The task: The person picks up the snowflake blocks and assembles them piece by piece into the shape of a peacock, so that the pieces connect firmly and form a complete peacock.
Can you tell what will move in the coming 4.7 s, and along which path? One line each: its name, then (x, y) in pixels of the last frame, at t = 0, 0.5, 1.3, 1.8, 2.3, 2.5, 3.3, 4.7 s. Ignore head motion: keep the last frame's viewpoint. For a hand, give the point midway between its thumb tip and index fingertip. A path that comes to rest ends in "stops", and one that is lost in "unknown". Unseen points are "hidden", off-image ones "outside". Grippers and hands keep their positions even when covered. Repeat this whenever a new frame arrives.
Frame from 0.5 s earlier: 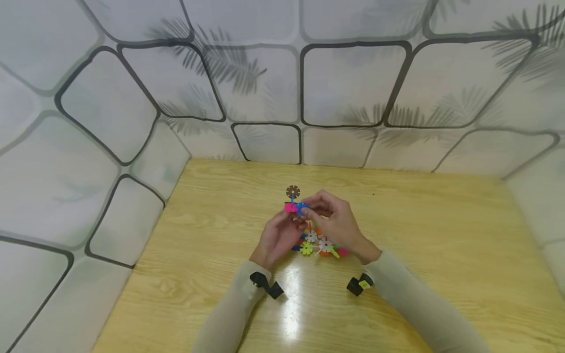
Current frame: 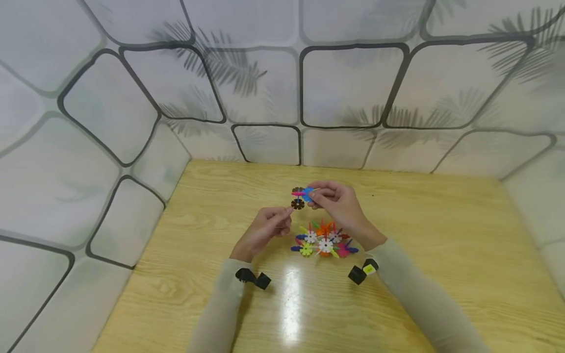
small pink, blue and brown snowflake block assembly: (300, 197) (297, 209) (294, 209) (296, 211) (294, 211) (294, 208) (305, 212) (317, 219)
large multicolored snowflake block fan assembly: (323, 240) (323, 240) (323, 240) (324, 241) (322, 242) (318, 235) (320, 239) (342, 221)
left hand: (291, 216) (292, 206) (290, 205) (291, 208) (289, 208) (289, 205) (302, 209) (311, 216)
right hand: (310, 191) (307, 198) (323, 222) (320, 220) (324, 222) (328, 223) (322, 230) (345, 216)

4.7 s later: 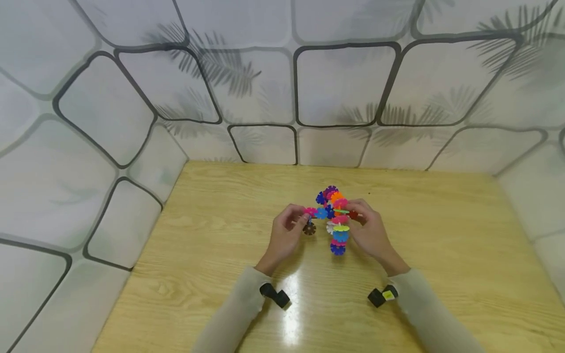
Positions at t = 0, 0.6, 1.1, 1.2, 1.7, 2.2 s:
small pink, blue and brown snowflake block assembly: (313, 218) (313, 219) (316, 221) (316, 223) (314, 230) (314, 231)
left hand: (308, 214) (310, 216) (312, 221) (312, 222) (311, 229) (298, 199)
right hand: (341, 213) (340, 214) (339, 214) (338, 214) (336, 222) (360, 227)

